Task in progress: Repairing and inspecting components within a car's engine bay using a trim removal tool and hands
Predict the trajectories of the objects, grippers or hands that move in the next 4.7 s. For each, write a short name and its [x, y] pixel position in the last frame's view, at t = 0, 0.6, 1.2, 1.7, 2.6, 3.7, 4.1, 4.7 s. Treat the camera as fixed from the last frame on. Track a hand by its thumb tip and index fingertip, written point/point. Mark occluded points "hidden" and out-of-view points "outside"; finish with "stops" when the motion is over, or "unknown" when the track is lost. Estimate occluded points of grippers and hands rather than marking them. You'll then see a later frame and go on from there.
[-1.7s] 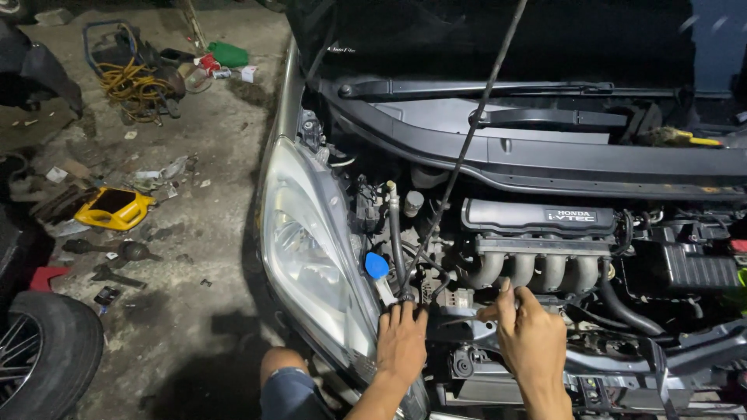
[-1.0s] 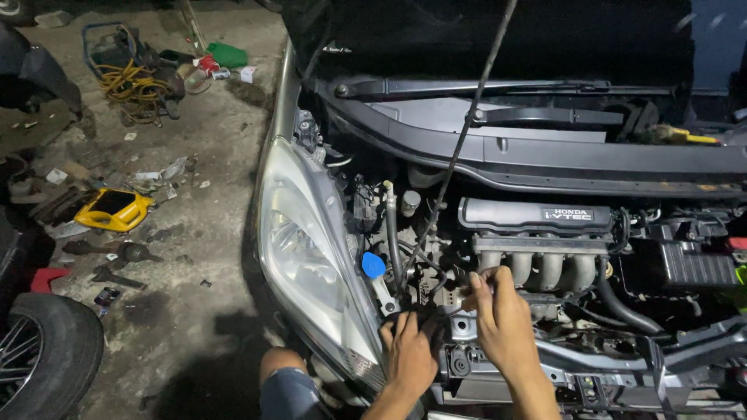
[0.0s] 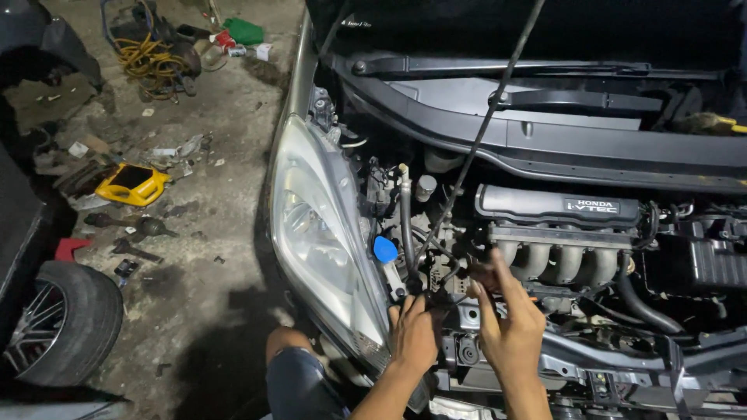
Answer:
right hand: [473, 290]/[497, 254] [487, 297]/[474, 260] [493, 288]/[489, 254] [489, 290]/[487, 251] [472, 295]/[482, 261] [475, 295]/[479, 257] [477, 296]/[491, 255] [481, 290]/[493, 253]

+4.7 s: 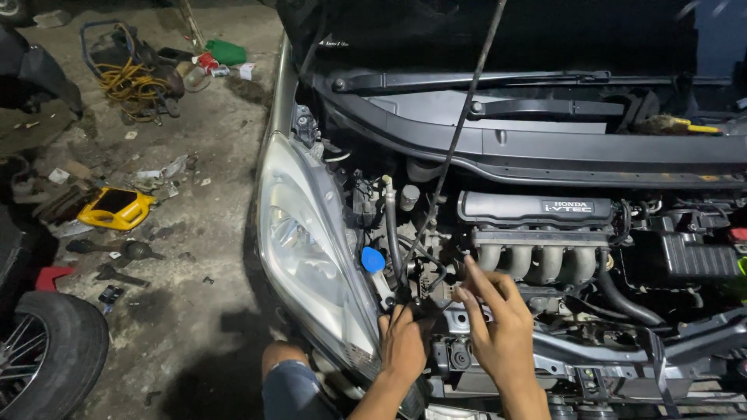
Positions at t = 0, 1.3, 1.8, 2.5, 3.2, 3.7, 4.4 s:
dark metal T-handle wrench: [447, 306] [451, 302] [450, 306] [458, 292] [450, 293] stops
left hand: [408, 336]/[419, 336] [412, 340]/[420, 335] [412, 337]/[432, 321] [419, 341]/[422, 346] [420, 345]/[422, 346] [420, 346]/[421, 345] [420, 343]/[428, 338]
right hand: [461, 294]/[469, 258] [474, 286]/[468, 243] [452, 279]/[458, 250] [488, 271]/[491, 247] [472, 278]/[477, 253] [472, 279]/[476, 254] [465, 273]/[470, 245]

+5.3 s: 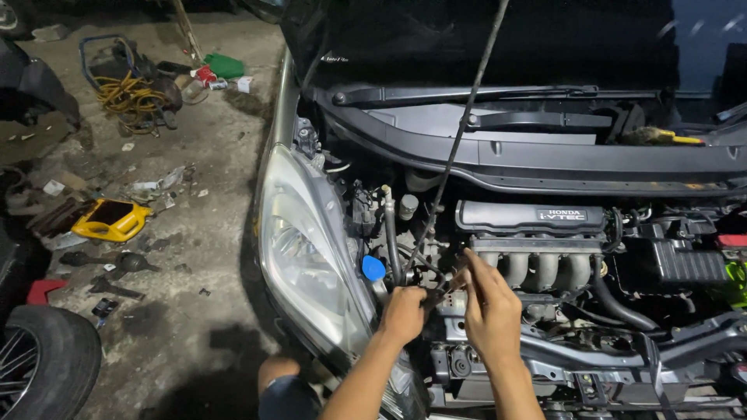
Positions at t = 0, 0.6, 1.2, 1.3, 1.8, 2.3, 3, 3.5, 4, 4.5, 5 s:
left hand: [423, 310]/[429, 313] [409, 324]/[417, 317] [416, 310]/[420, 309] [412, 315]/[417, 313] [415, 329]/[398, 299] [419, 313]/[422, 307] [418, 315]/[421, 307] [420, 323]/[418, 304] [423, 329]/[411, 299] [436, 311]/[437, 314] [436, 308]/[439, 313]
right hand: [466, 279]/[468, 252] [460, 276]/[465, 253] [458, 259]/[455, 237] [450, 262]/[451, 241] [457, 263]/[450, 235] [454, 267]/[453, 239] [468, 271]/[463, 239] [454, 269]/[455, 243] [462, 271]/[459, 243] [459, 274]/[456, 246] [439, 280]/[458, 273]

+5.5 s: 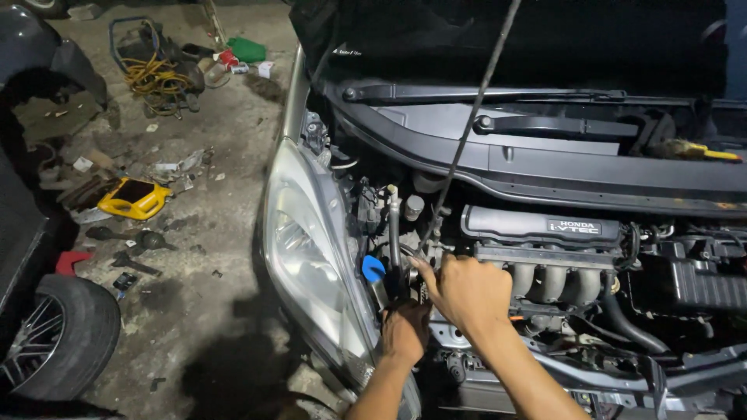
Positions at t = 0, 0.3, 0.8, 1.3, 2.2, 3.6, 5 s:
dark metal T-handle wrench: [425, 278] [424, 273] [437, 296] [450, 302] [451, 302] [476, 379] [418, 391]
left hand: [428, 315]/[432, 316] [418, 321]/[425, 308] [415, 326]/[416, 320] [425, 330]/[421, 324] [426, 326]/[421, 320] [401, 378]/[399, 364] [393, 375]/[397, 365]
right hand: [414, 262]/[456, 283] [419, 263]/[436, 248] [437, 277]/[472, 276] [463, 290]/[478, 280] [471, 290]/[482, 275] [485, 377]/[488, 377] [415, 381]/[421, 350]

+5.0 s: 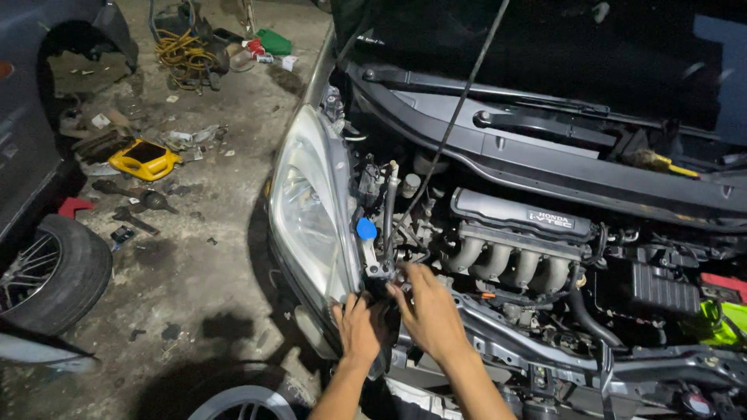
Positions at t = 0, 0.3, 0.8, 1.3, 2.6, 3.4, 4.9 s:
right hand: [390, 287]/[398, 266] [392, 291]/[390, 265] [395, 288]/[393, 260] [399, 300]/[391, 258] [399, 289]/[400, 259] [407, 296]/[399, 264] [386, 297]/[383, 276]

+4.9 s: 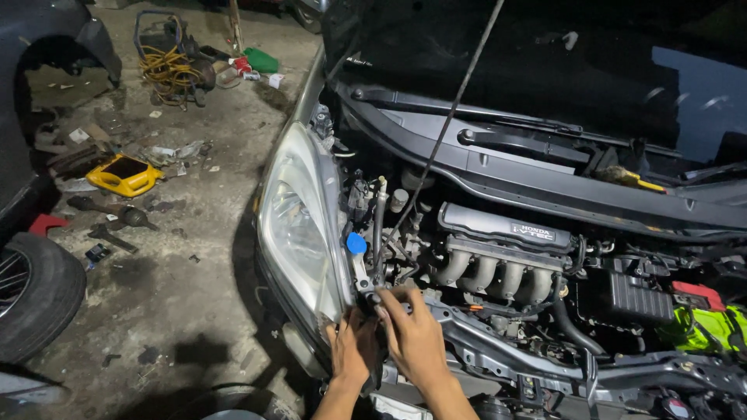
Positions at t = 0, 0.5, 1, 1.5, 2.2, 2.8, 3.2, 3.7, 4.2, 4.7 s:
left hand: [371, 332]/[377, 321] [366, 331]/[359, 312] [369, 331]/[373, 328] [366, 332]/[365, 313] [369, 332]/[373, 331] [370, 330]/[373, 330] [352, 336]/[353, 309] [370, 330]/[379, 320] [361, 338]/[365, 339] [360, 338]/[371, 323]
right hand: [382, 310]/[379, 289] [384, 303]/[382, 280] [395, 303]/[385, 274] [387, 293]/[391, 268] [394, 294]/[397, 272] [379, 293]/[388, 278] [375, 291]/[404, 308] [374, 309]/[390, 296] [377, 296]/[401, 289] [379, 298]/[392, 286]

